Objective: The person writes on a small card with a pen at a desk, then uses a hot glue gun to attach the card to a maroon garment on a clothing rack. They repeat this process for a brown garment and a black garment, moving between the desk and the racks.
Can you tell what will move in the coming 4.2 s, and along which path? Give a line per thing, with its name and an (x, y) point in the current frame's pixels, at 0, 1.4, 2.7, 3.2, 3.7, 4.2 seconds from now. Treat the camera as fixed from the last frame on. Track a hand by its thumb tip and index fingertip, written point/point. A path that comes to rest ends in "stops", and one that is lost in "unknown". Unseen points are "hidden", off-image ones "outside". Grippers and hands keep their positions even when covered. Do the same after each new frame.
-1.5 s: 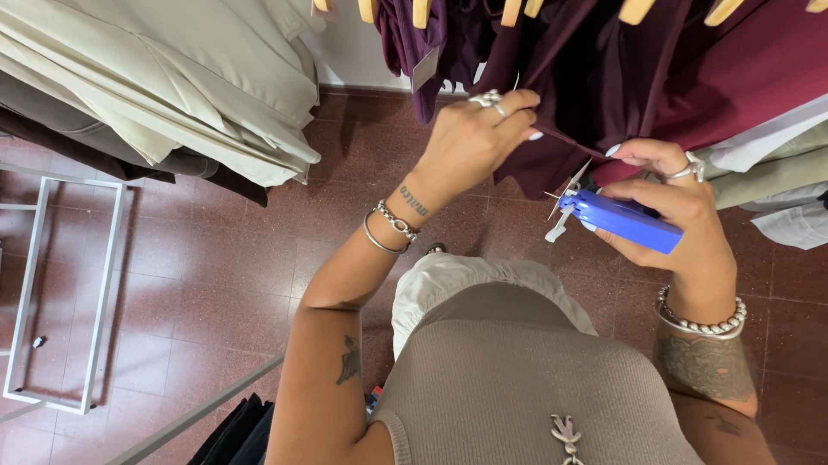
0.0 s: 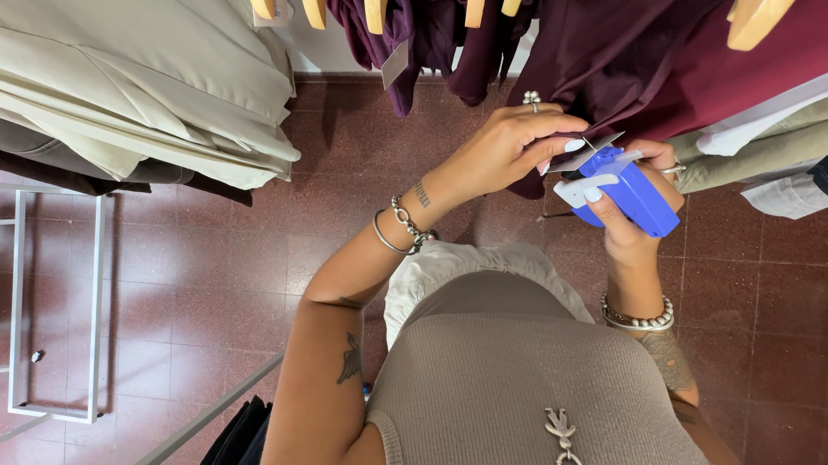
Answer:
blue tagging gun: (624, 191) (611, 195) (613, 200) (616, 195) (617, 201) (610, 202)
small pale tag card: (589, 151) (597, 158) (603, 166) (597, 166) (594, 170) hidden
maroon garment: (602, 71) (619, 64) (622, 65) (631, 58) (618, 64) (612, 64)
left hand: (568, 144)/(584, 125) (581, 148)/(604, 133) (583, 158)/(598, 164) (572, 156)/(600, 145) (582, 172)/(597, 165) (578, 174)/(593, 151)
right hand: (592, 190)/(598, 178) (593, 194)/(605, 143) (591, 203)/(585, 154) (589, 197)/(580, 149) (582, 203)/(557, 211) (579, 194)/(569, 176)

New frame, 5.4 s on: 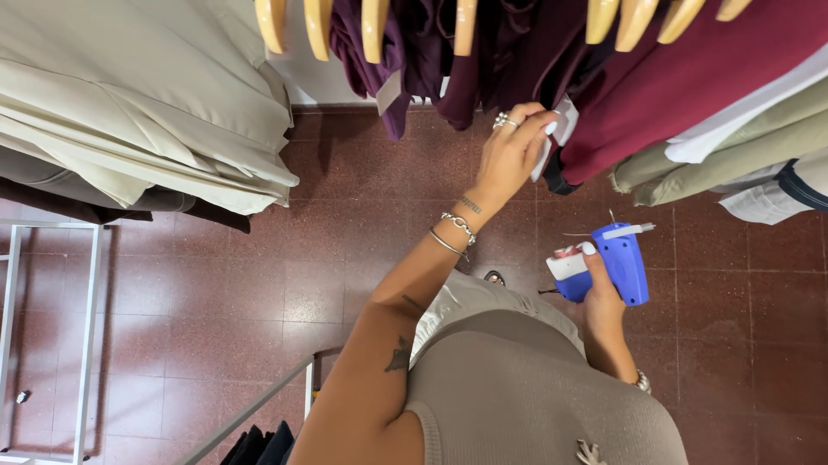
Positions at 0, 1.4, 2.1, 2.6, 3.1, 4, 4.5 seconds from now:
blue tagging gun: (611, 265) (489, 375) outside outside outside outside outside
small pale tag card: (546, 151) (550, 125) (550, 125) hidden hidden hidden hidden
maroon garment: (537, 58) (547, 77) stops
left hand: (545, 130)/(556, 119) (502, 153)/(514, 123) outside outside outside outside outside
right hand: (585, 249)/(571, 251) (490, 347)/(481, 344) outside outside outside outside outside

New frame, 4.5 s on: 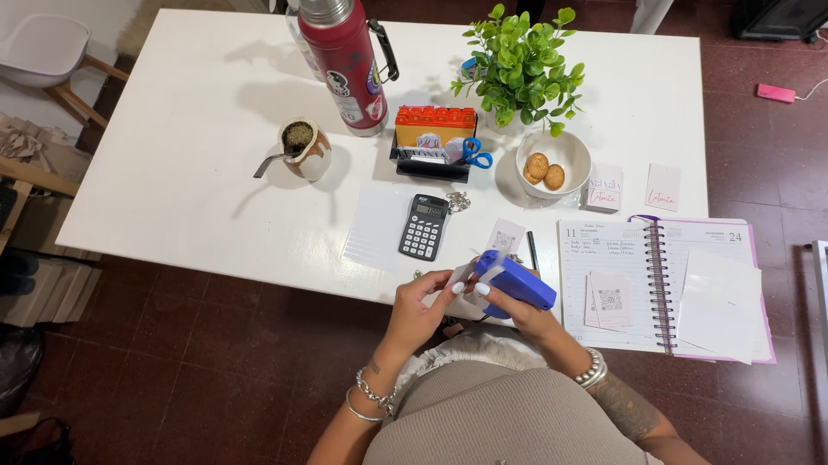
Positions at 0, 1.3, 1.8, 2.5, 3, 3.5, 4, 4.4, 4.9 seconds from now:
blue tagging gun: (512, 283) (499, 284) (516, 284) (542, 315) (620, 447) outside outside outside outside
small pale tag card: (461, 276) (432, 265) (474, 243) (532, 257) (650, 397) outside outside outside hidden
left hand: (461, 287)/(459, 273) (431, 268)/(439, 260) (451, 262)/(464, 247) (511, 284)/(520, 273) (618, 400)/(638, 394) outside outside outside outside
right hand: (478, 295)/(472, 283) (474, 293)/(458, 286) (488, 286)/(490, 254) (516, 311)/(538, 257) (583, 412)/(597, 419) outside outside outside outside

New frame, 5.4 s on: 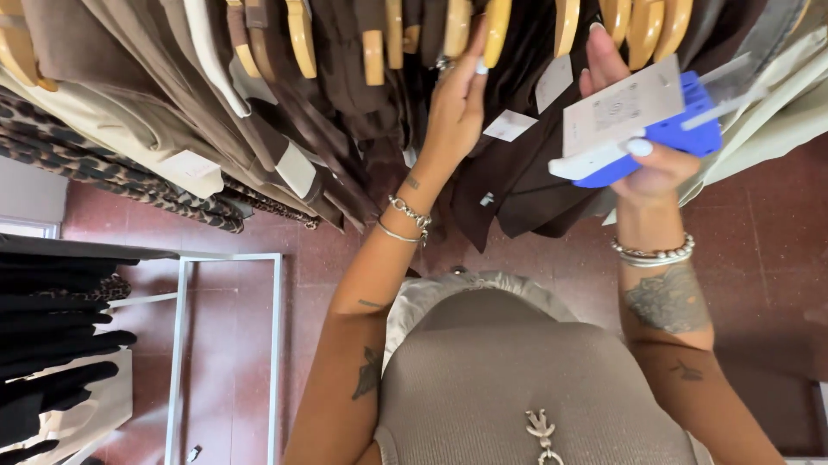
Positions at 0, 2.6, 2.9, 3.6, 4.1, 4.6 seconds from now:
blue tagging gun: (660, 133) hidden (685, 170) (585, 233) (581, 232) (575, 232)
small pale tag card: (621, 106) hidden (693, 119) (543, 205) (542, 204) (546, 197)
dark brown garment: (515, 110) (521, 170) (524, 164) (535, 109) (538, 104) (547, 109)
left hand: (480, 69)/(483, 20) (536, 137)/(523, 132) (543, 133)/(520, 140) (569, 150)/(540, 161) (565, 161)/(541, 170) (567, 169)/(553, 179)

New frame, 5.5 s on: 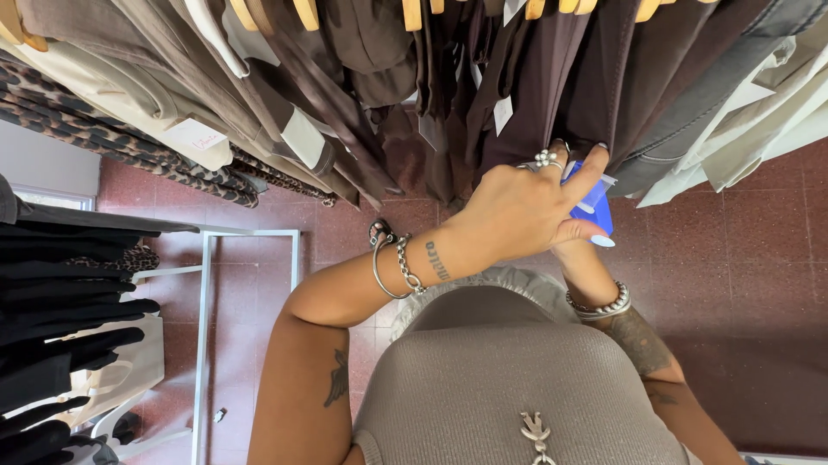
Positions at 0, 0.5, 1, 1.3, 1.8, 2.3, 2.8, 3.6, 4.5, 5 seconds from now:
blue tagging gun: (591, 204) (596, 202) (556, 199) (568, 231) (623, 357) outside outside outside outside outside
dark brown garment: (569, 90) (573, 86) (558, 88) (549, 95) (549, 118) (549, 118) hidden hidden hidden hidden
left hand: (605, 234)/(607, 149) (573, 206)/(600, 146) (532, 154)/(568, 136) (513, 118)/(540, 100) (576, 156)/(552, 150) outside outside outside outside outside
right hand: (537, 191)/(534, 176) (540, 192)/(531, 173) (525, 197)/(517, 190) (543, 213)/(539, 200) (616, 318)/(623, 317) outside outside outside outside outside

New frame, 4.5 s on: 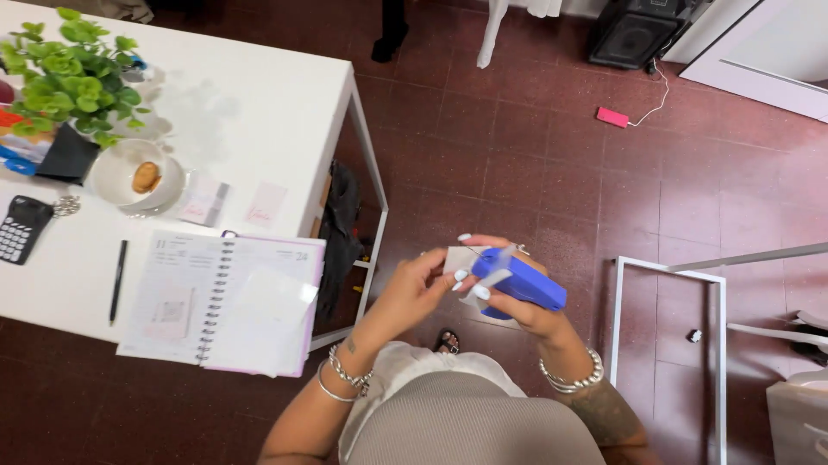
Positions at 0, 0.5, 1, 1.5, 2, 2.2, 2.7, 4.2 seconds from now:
blue tagging gun: (516, 283) (548, 96) outside outside outside outside outside outside
small pale tag card: (459, 261) (485, 63) outside outside outside outside outside outside
left hand: (454, 276)/(460, 262) (477, 61)/(475, 73) outside outside outside outside outside outside
right hand: (487, 274)/(486, 209) (538, 92)/(532, 69) outside outside outside outside outside outside

